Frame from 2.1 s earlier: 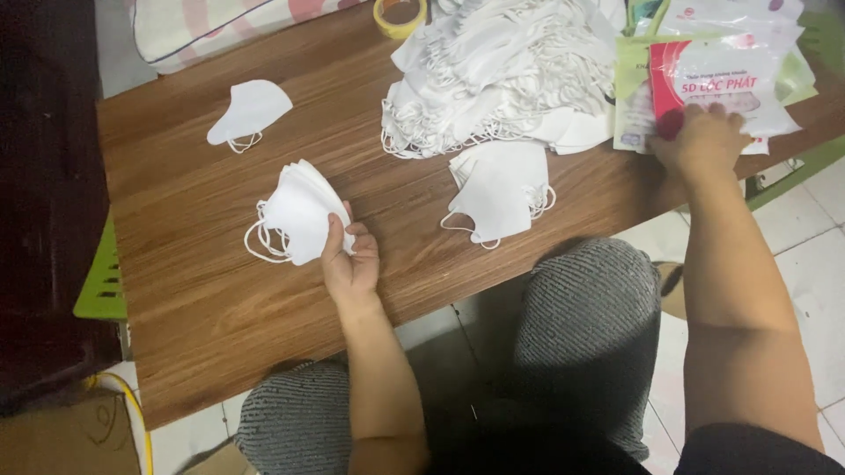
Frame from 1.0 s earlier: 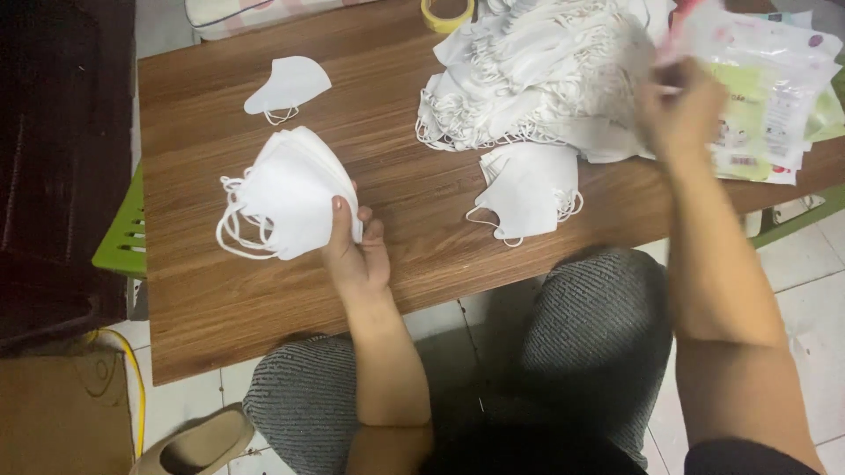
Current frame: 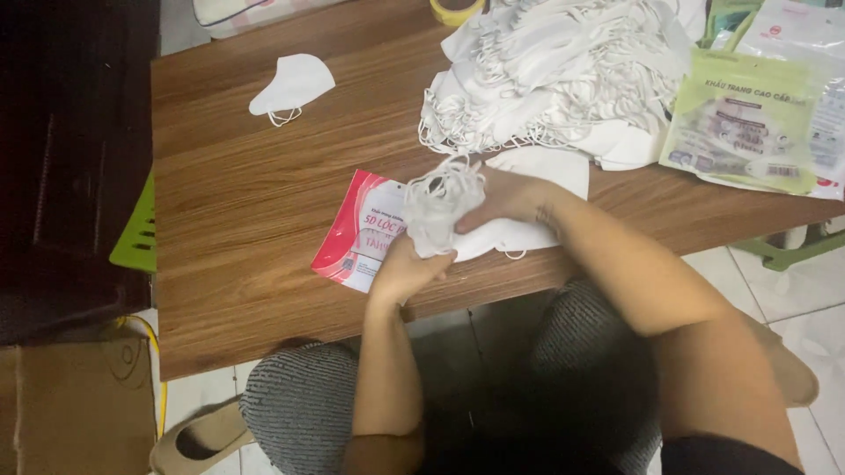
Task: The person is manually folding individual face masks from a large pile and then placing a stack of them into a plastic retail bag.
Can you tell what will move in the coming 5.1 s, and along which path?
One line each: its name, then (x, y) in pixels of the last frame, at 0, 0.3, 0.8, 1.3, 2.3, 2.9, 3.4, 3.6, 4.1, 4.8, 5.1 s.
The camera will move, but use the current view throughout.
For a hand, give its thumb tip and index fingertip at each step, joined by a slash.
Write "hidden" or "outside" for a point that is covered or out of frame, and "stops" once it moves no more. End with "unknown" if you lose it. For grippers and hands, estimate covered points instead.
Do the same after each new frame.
stack of folded white masks: (441, 208) (452, 188) (488, 141) (481, 148) (482, 148) (424, 220) (429, 226) (428, 228) (420, 234) (428, 234) (431, 241)
red and white plastic mask bag: (370, 235) (370, 235) (371, 235) (351, 251) (356, 245) (372, 260) (378, 256) (369, 260) (364, 263) (363, 254) (369, 247)
left hand: (454, 254)/(444, 235) (433, 224)/(406, 206) (392, 252)/(403, 239) (415, 243)/(393, 216) (409, 238)/(396, 223) (404, 230)/(398, 223) (404, 220)/(402, 218) (388, 222)/(388, 223) (389, 229)/(388, 230) (392, 220)/(393, 223) (399, 219)/(401, 221)
right hand: (457, 237)/(443, 184) (456, 198)/(467, 165) (488, 144)/(504, 121) (485, 152)/(499, 131) (484, 148)/(500, 130) (423, 212)/(436, 182) (429, 228)/(423, 208) (429, 226)/(427, 211) (421, 231)/(433, 209) (423, 229)/(429, 215) (425, 237)/(433, 227)

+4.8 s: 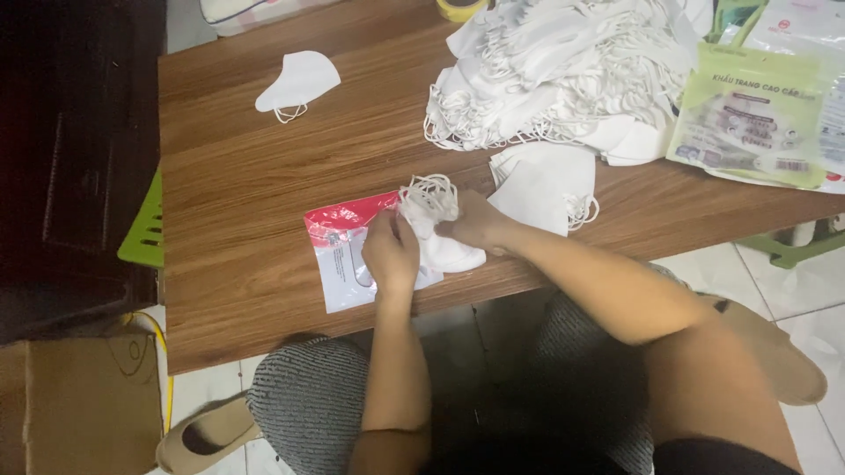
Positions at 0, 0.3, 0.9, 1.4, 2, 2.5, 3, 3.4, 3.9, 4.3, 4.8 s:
stack of folded white masks: (436, 231) (439, 238) (435, 236) (421, 233) (432, 217) (429, 210) (424, 214) (422, 217) (418, 220) (425, 220) (406, 219)
red and white plastic mask bag: (368, 251) (375, 244) (374, 232) (358, 221) (365, 177) (377, 190) (370, 209) (372, 219) (375, 225) (377, 225) (378, 216)
left hand: (399, 217)/(400, 220) (406, 215)/(408, 217) (412, 218)/(413, 214) (406, 212)/(407, 205) (408, 211)/(406, 204) (422, 212)/(416, 205) (417, 213)/(406, 195) (413, 213)/(408, 203) (420, 214)/(416, 201) (407, 214)/(404, 202) (422, 214)/(420, 203)
right hand: (431, 226)/(436, 212) (432, 235)/(441, 224) (424, 234)/(429, 220) (421, 236)/(416, 227) (427, 210)/(428, 200) (432, 210)/(428, 199) (419, 212)/(410, 203) (424, 221)/(414, 212) (434, 231)/(423, 224) (425, 226)/(419, 219) (428, 234)/(424, 229)

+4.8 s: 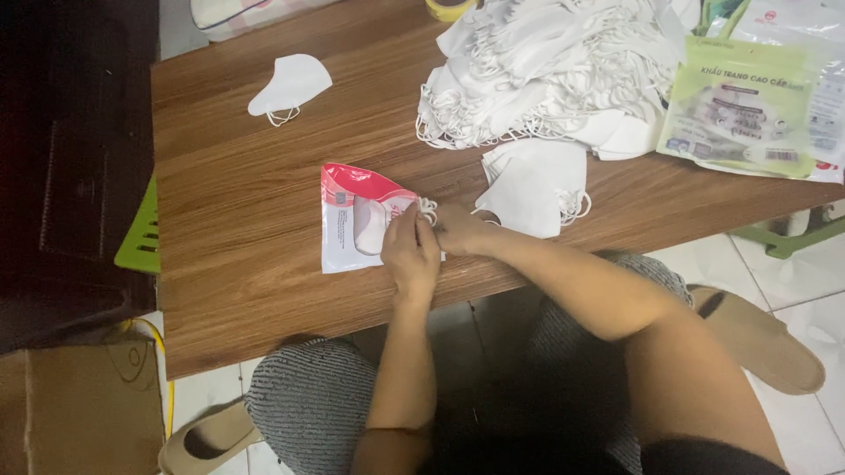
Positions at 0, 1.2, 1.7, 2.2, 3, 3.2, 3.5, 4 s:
stack of folded white masks: (404, 222) (395, 237) (389, 234) (395, 232) hidden hidden hidden hidden
red and white plastic mask bag: (376, 219) (386, 243) (398, 235) (397, 230) (421, 237) (419, 231) (419, 237) (372, 222)
left hand: (419, 217)/(418, 205) (408, 219)/(407, 210) (420, 218)/(417, 208) (446, 223)/(437, 208) (395, 213)/(386, 220) (389, 207)/(382, 207) (367, 214)/(372, 215) (321, 220)/(278, 225)
right hand: (427, 236)/(423, 231) (422, 231)/(423, 222) (420, 228)/(420, 221) (440, 220)/(428, 212) (447, 166)/(461, 127) (437, 198)/(437, 184) (440, 195)/(438, 186) (418, 244)/(418, 221)

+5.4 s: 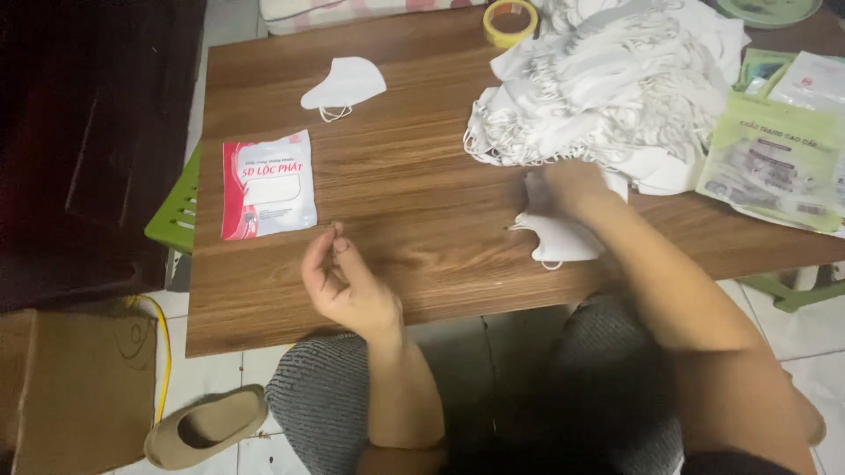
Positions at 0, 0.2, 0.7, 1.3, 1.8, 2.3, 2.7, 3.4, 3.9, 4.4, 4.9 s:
small pile of white masks: (568, 214) (558, 213) (515, 197) (494, 197) (494, 197) (511, 229) (500, 228) stops
white face mask: hidden hidden (516, 258) (509, 258) (466, 249) (435, 233) (433, 231) (431, 233) hidden hidden hidden
white face mask: hidden hidden hidden hidden hidden hidden (540, 206) (479, 239) (470, 244) (445, 227) (447, 227)
left hand: (340, 237)/(328, 231) (368, 170)/(359, 157) (433, 215)/(435, 203) (434, 220)/(438, 213) (445, 232)/(450, 225) (410, 211)/(418, 207) (414, 210)/(417, 206) (433, 211)/(439, 204) (438, 217)/(444, 210) (422, 213)/(429, 205) (417, 205)/(422, 201)
right hand: (542, 198)/(553, 181) (536, 214)/(557, 194) (471, 241)/(456, 197) (501, 230)/(502, 210) (470, 214)/(466, 221) (505, 221)/(518, 186) (525, 202)/(529, 180) (478, 213)/(479, 203) (465, 219)/(468, 211) (500, 196)/(499, 179) (522, 203)/(525, 172)

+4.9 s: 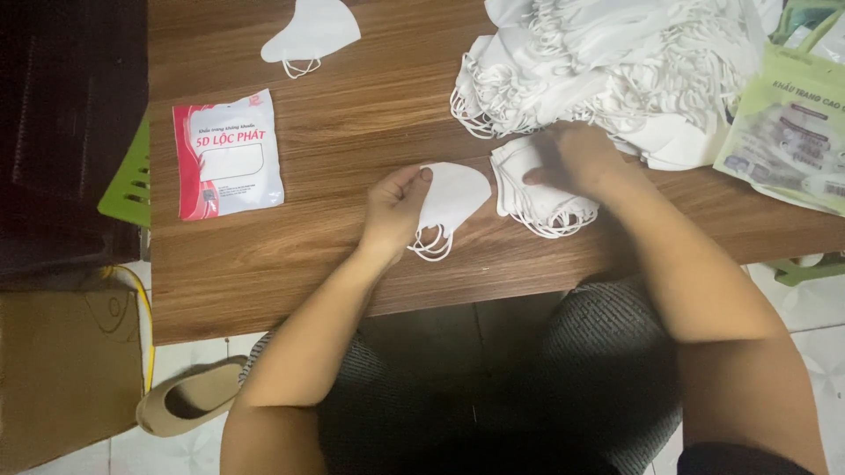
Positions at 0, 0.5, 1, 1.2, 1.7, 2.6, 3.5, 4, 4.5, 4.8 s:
white face mask: hidden (548, 183) (513, 204) (481, 208) (470, 210) (455, 199) stops
left hand: (422, 172)/(427, 168) (422, 173)/(427, 170) (432, 176)/(435, 171) (442, 179)/(446, 175) (444, 179)/(448, 175) (432, 176)/(436, 170) stops
right hand: (531, 176)/(535, 144) (536, 172)/(539, 154) (507, 174)/(504, 164) (481, 182)/(480, 169) (465, 185)/(466, 176) (525, 172)/(526, 137) (531, 177)/(532, 150) (528, 176)/(526, 143) (530, 177)/(537, 139) (530, 178)/(531, 148)

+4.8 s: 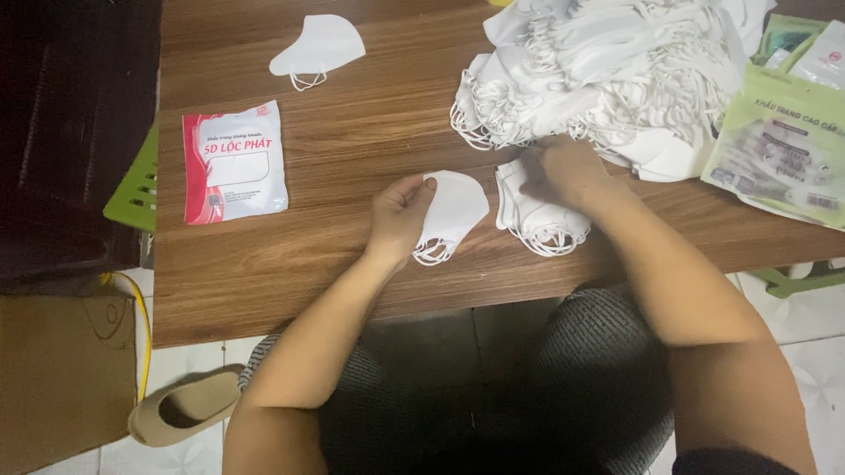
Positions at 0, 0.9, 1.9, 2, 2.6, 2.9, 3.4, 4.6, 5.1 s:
white face mask: hidden (548, 196) (497, 222) (486, 219) (489, 220) (484, 221) (473, 218) (463, 211) (463, 211)
left hand: (432, 184)/(436, 179) (433, 183)/(435, 178) (442, 186)/(443, 182) (446, 189)/(450, 184) (449, 189)/(452, 185) (454, 193)/(453, 186) (430, 181)/(433, 172) (441, 200)/(452, 188) (444, 201)/(452, 189)
right hand: (527, 188)/(528, 160) (530, 184)/(532, 163) (489, 198)/(487, 186) (478, 202)/(479, 192) (469, 194)/(471, 186) (468, 194)/(467, 187) (471, 204)/(472, 199) (525, 190)/(530, 158) (528, 188)/(538, 153)

